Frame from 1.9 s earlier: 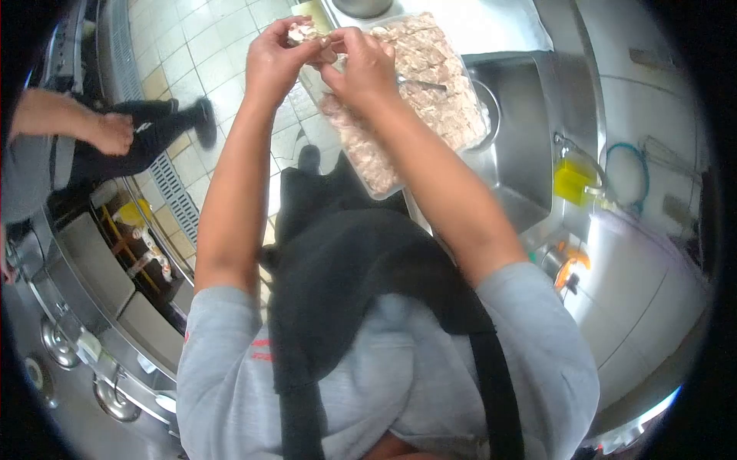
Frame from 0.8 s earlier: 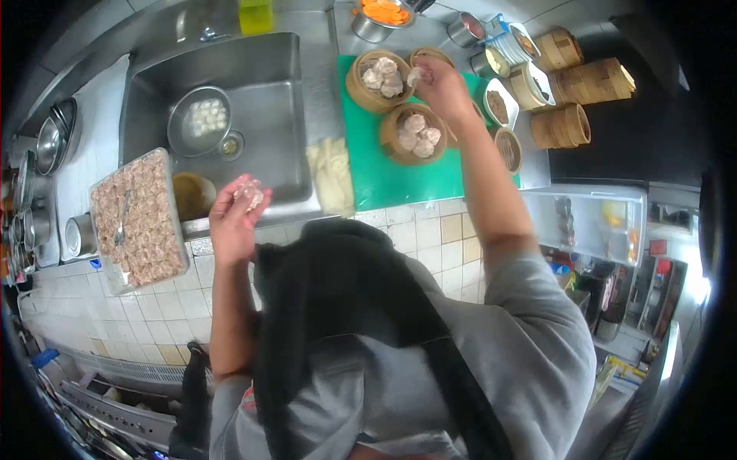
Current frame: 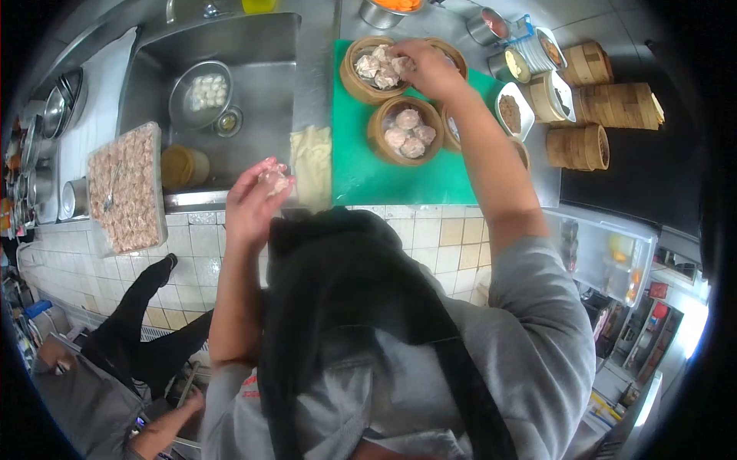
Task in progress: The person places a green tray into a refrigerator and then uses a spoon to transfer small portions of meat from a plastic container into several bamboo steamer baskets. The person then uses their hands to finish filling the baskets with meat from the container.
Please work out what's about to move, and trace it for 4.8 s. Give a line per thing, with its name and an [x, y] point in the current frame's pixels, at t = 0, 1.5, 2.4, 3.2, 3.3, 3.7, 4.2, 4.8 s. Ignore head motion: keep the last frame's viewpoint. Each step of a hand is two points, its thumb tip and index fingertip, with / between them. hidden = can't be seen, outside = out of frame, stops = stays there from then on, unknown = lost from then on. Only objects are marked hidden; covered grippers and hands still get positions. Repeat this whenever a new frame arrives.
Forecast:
pink meat dumpling: [274, 179] [382, 129] [280, 151] [330, 126] [312, 150] [147, 224] [122, 217] [122, 217]
left hand: [268, 174]/[272, 161] [410, 114]/[411, 103] [255, 156]/[265, 140] [295, 145]/[299, 131] [286, 154]/[294, 140] [114, 247]/[118, 233] [102, 262]/[103, 262] [131, 248]/[123, 241]
right hand: [405, 68]/[397, 52] [458, 65]/[450, 48] [293, 129]/[279, 120] [337, 126]/[320, 118] [322, 141]/[303, 132] [237, 151]/[228, 144] [120, 183]/[121, 177] [115, 183]/[114, 180]

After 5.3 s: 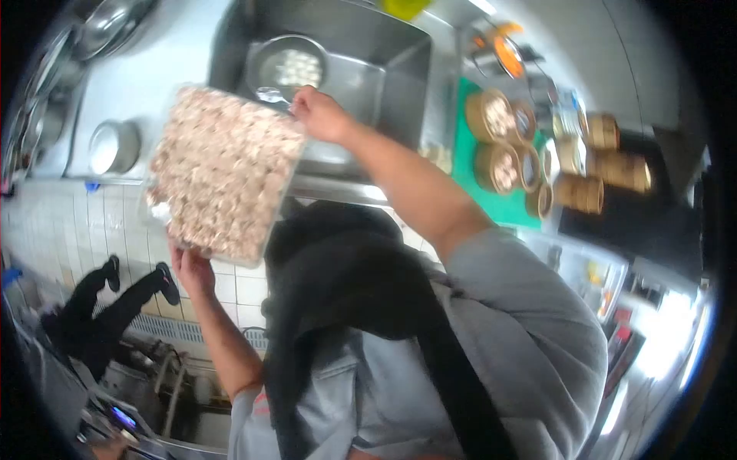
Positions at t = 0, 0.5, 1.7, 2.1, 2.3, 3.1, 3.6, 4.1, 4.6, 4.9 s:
clear plastic container of meat dumplings: [221, 172] [283, 190] [372, 197] [370, 182] stops
metal spoon: [280, 99] [370, 185] [461, 199] [431, 181] [385, 143] [339, 119] [338, 118] [354, 111] [299, 162] [292, 168]
pink meat dumpling: hidden hidden hidden hidden hidden hidden hidden [346, 121] [324, 145] [326, 139]
left hand: [193, 248]/[180, 227] [221, 242]/[211, 204] [310, 177]/[319, 144] [311, 157]/[312, 144] [314, 159]/[317, 146] [309, 162]/[313, 149] [308, 163]/[313, 150] [311, 160]/[311, 144] [293, 155]/[304, 155] [283, 156]/[288, 166]
right hand: [299, 106]/[301, 104] [390, 199]/[395, 195] [460, 214]/[457, 213] [445, 198]/[445, 193] [412, 156]/[406, 150] [356, 109]/[351, 109] [353, 109]/[349, 107] [360, 106]/[357, 100] [325, 142]/[323, 136] [322, 150]/[325, 133]

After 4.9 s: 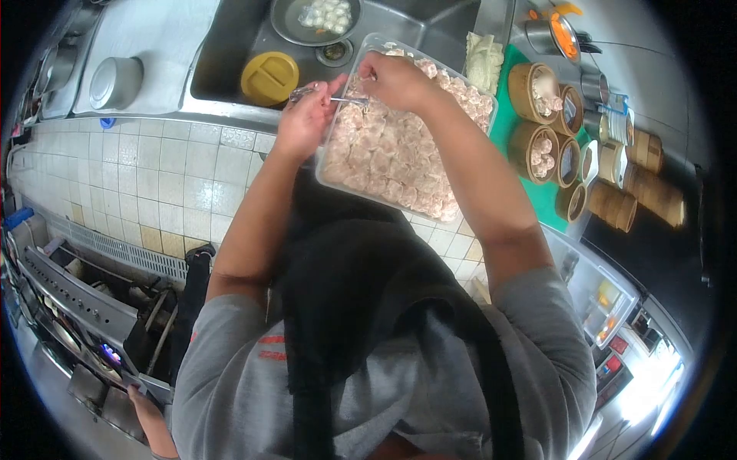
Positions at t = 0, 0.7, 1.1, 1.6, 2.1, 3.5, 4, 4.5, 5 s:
metal spoon: [327, 97] [323, 97] [322, 98] [322, 98] [323, 97] [336, 102] [359, 93] [380, 85] [399, 78]
pink meat dumpling: [367, 76] [364, 82] [367, 75] [375, 70] [500, 109] [567, 161] stops
left hand: [319, 84]/[323, 94] [319, 86]/[322, 84] [321, 89]/[324, 87] [318, 91]/[322, 89] [324, 86]/[343, 84] [310, 85]/[341, 92] [343, 106]/[345, 87] [340, 121]/[346, 95] [363, 117]/[355, 86]
right hand: [361, 85]/[367, 71] [362, 97]/[358, 77] [364, 79]/[363, 63] [377, 65]/[372, 49] [504, 107]/[504, 96] [367, 108]/[357, 97] [409, 52]/[406, 51] [407, 61]/[400, 60] [424, 79]/[409, 75]

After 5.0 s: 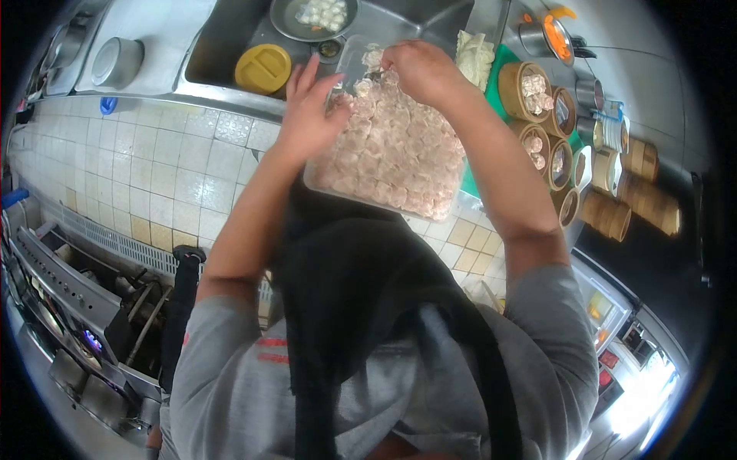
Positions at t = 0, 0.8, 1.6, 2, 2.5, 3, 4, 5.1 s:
metal spoon: [383, 69] [370, 72] [417, 80] [343, 82] [292, 115] [298, 121] [296, 127] [357, 84]
pink meat dumpling: [365, 89] [364, 82] [357, 84] [353, 85] [348, 87] [400, 39] [561, 160] [564, 162]
left hand: [345, 106]/[339, 76] [365, 96]/[353, 76] [344, 100]/[327, 68] [336, 105]/[331, 88] [284, 96]/[300, 110] [290, 104]/[307, 108] [282, 104]/[303, 104] [324, 109]/[319, 103]
right hand: [408, 70]/[394, 66] [392, 65]/[388, 61] [441, 70]/[437, 68] [378, 91]/[369, 87] [373, 87]/[347, 81] [408, 48]/[397, 30] [570, 152]/[569, 152] [382, 71]/[372, 68]

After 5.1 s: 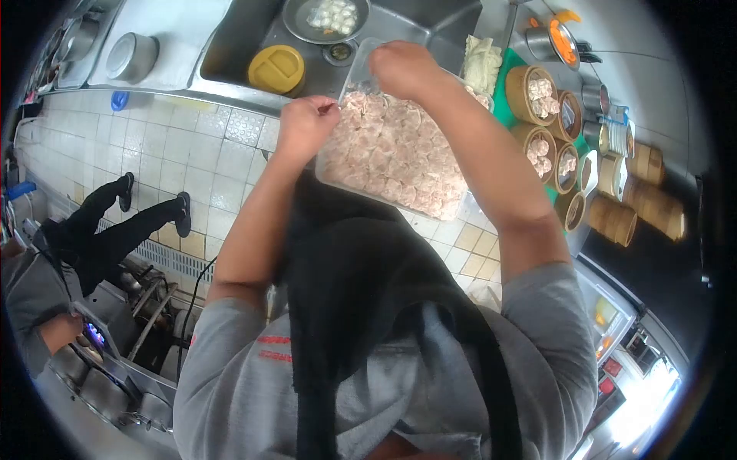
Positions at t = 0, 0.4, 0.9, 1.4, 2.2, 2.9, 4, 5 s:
metal spoon: [368, 85] [368, 85] [371, 91] [382, 89] [376, 94] [378, 87] [453, 124] [453, 124]
pink meat dumpling: hidden hidden hidden [363, 102] [370, 110] [374, 111] [369, 106] [383, 108]
left hand: [336, 108]/[331, 103] [334, 110]/[331, 102] [347, 106]/[346, 93] [357, 118]/[352, 89] [368, 123]/[365, 88] [372, 124]/[365, 94] [336, 131]/[338, 81] [337, 130]/[345, 89]
right hand: [393, 73]/[383, 70] [389, 74]/[379, 73] [398, 84]/[394, 82] [402, 76]/[394, 76] [397, 86]/[394, 82] [391, 84]/[392, 83] [364, 115]/[369, 98] [383, 112]/[391, 99]

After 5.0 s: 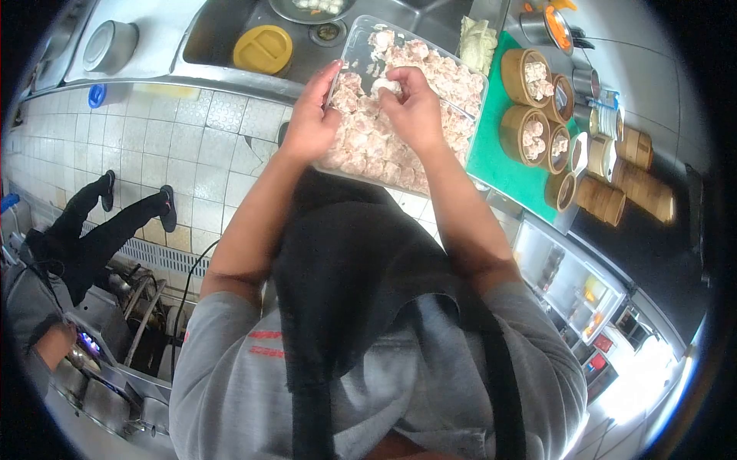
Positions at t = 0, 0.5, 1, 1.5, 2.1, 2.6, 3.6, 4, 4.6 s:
clear plastic container of meat dumplings: [401, 107] [409, 111] [413, 121] [411, 119] [410, 114] [404, 108] stops
pink meat dumpling: [386, 87] [413, 101] [528, 155] [566, 161] stops
pink meat dumpling: hidden hidden [350, 83] [350, 83] [350, 83] [346, 82] [354, 83] [356, 85] [364, 87]
left hand: [333, 111]/[341, 68] [333, 110]/[341, 65] [337, 107]/[345, 68] [336, 107]/[345, 67] [332, 107]/[335, 66] [334, 110]/[325, 58] [333, 109]/[330, 60] stops
right hand: [381, 92]/[389, 79] [405, 86]/[398, 74] [533, 142]/[512, 140] [560, 158]/[572, 159] [549, 124]/[549, 116] [346, 80]/[349, 76] [354, 70]/[355, 74] [350, 77]/[350, 75] [362, 103]/[360, 82]

